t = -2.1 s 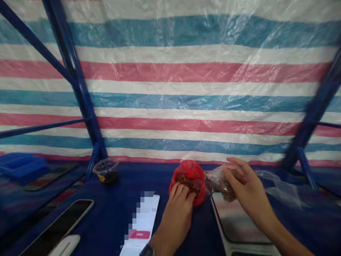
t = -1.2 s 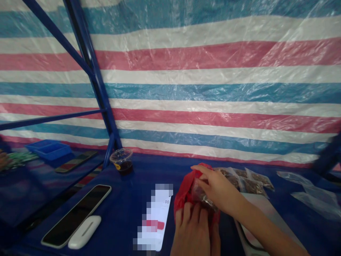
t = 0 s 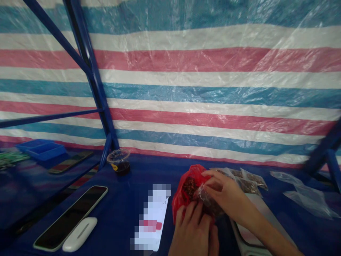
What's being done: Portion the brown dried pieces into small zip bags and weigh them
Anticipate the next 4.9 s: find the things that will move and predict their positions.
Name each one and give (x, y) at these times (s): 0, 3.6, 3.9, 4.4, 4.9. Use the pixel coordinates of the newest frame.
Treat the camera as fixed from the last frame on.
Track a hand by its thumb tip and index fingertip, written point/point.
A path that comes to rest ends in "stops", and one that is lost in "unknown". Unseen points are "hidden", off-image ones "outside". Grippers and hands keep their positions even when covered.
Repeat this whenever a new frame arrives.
small clear zip bag of dried pieces: (209, 201) (249, 205) (213, 202) (210, 208) (212, 202)
right hand: (204, 185)/(199, 176) (248, 185)/(247, 192) (210, 180)/(208, 179) (203, 185)/(197, 193) (218, 190)/(212, 185)

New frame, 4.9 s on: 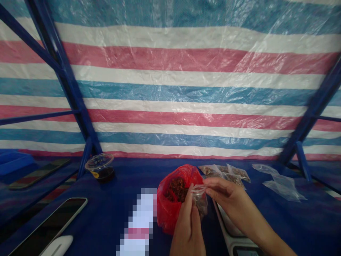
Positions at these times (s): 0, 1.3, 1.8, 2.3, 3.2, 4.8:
small clear zip bag of dried pieces: (199, 201) (242, 208) (241, 209) (237, 210) (212, 214) (225, 182)
right hand: (204, 188)/(199, 184) (250, 184)/(241, 183) (246, 184)/(239, 183) (235, 187)/(234, 193) (218, 195)/(216, 182) (230, 166)/(232, 166)

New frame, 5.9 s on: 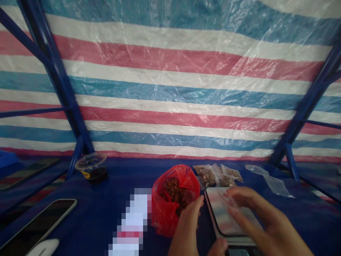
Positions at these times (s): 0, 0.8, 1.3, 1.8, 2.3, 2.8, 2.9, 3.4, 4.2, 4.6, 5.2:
red plastic bag of brown dried pieces: (174, 198) (174, 198) (174, 198) (174, 198) (171, 196) (171, 195) (167, 194) (165, 188) (168, 192) stops
small clear zip bag: (232, 205) (203, 235) (202, 239) (196, 234) (194, 222) (192, 222) (191, 219) (184, 214) (183, 212) stops
small clear plastic scoop cup: (188, 196) (188, 196) (188, 196) (188, 196) (192, 195) (186, 194) (185, 193) (180, 192) (191, 190) (189, 197) (185, 202)
left hand: (214, 237)/(202, 200) (210, 243)/(214, 214) (206, 248)/(209, 222) (210, 238)/(206, 220) (188, 239)/(189, 213) (189, 237)/(193, 214) (187, 231)/(188, 208) (184, 218)/(188, 207) (184, 218)/(187, 203) (184, 216)/(182, 198) (192, 208)/(188, 206)

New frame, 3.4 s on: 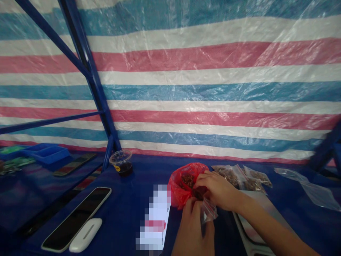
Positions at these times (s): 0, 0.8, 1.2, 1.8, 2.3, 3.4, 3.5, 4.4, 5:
red plastic bag of brown dried pieces: (188, 185) (197, 188) stops
small clear zip bag: (208, 212) (206, 209) (204, 208) (207, 209) (204, 214) (198, 210) (196, 208) (202, 220) (198, 217)
small clear plastic scoop cup: (200, 191) (212, 189) (211, 196) (209, 200) hidden (205, 189) (207, 189) hidden hidden
left hand: (206, 216)/(210, 206) (207, 216)/(209, 202) (206, 214)/(203, 196) (215, 207)/(210, 205) (209, 210)/(207, 210) (208, 200)/(208, 210) (205, 197)/(205, 208) (212, 207)/(214, 217) (203, 201)/(202, 205)
right hand: (206, 192)/(194, 192) (216, 193)/(206, 185) (216, 202)/(203, 191) (218, 201)/(202, 201) (204, 180)/(194, 179) (214, 191)/(201, 189) (217, 193)/(203, 192) (224, 198)/(211, 198) (225, 209)/(210, 205)

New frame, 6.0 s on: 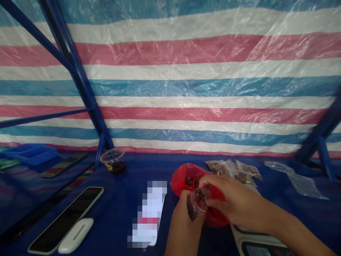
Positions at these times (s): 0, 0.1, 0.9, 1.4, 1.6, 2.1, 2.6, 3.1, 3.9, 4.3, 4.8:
small clear zip bag: (196, 205) (196, 205) (197, 215) (185, 211) (185, 210) (188, 210) (184, 211) (182, 204) (181, 200) (189, 202) (189, 203)
small clear plastic scoop cup: hidden (203, 196) (201, 191) (212, 202) (209, 202) hidden hidden hidden (200, 194) (199, 189) (192, 198)
left hand: (205, 203)/(201, 201) (204, 205)/(201, 201) (202, 212)/(199, 212) (188, 217)/(187, 212) (191, 218)/(187, 212) (194, 215)/(191, 213) (189, 215)/(186, 210) (191, 208)/(186, 203) (191, 203)/(185, 200) (198, 196)/(195, 200) (199, 200)/(198, 196)

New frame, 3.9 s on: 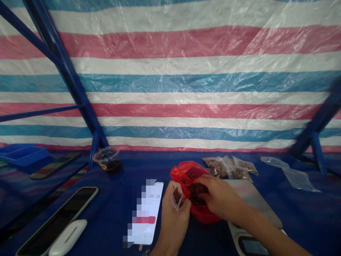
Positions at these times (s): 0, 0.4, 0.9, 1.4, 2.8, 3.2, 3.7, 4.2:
small clear zip bag: (177, 198) (186, 200) (186, 201) (185, 196) (179, 212) (180, 201) (175, 208) (179, 214)
small clear plastic scoop cup: (197, 191) (195, 187) (189, 196) hidden hidden hidden hidden hidden
left hand: (188, 200)/(182, 198) (195, 193)/(192, 197) (196, 197)/(195, 194) (186, 199)/(187, 195) (191, 207)/(182, 213) (196, 196)/(186, 198) (187, 203)/(177, 207) (193, 218)/(185, 212)
right hand: (203, 195)/(191, 186) (199, 190)/(189, 185) (204, 196)/(180, 196) (208, 185)/(197, 179) (211, 188)/(194, 185) (209, 193)/(196, 198) (217, 204)/(201, 205) (217, 207)/(200, 208)

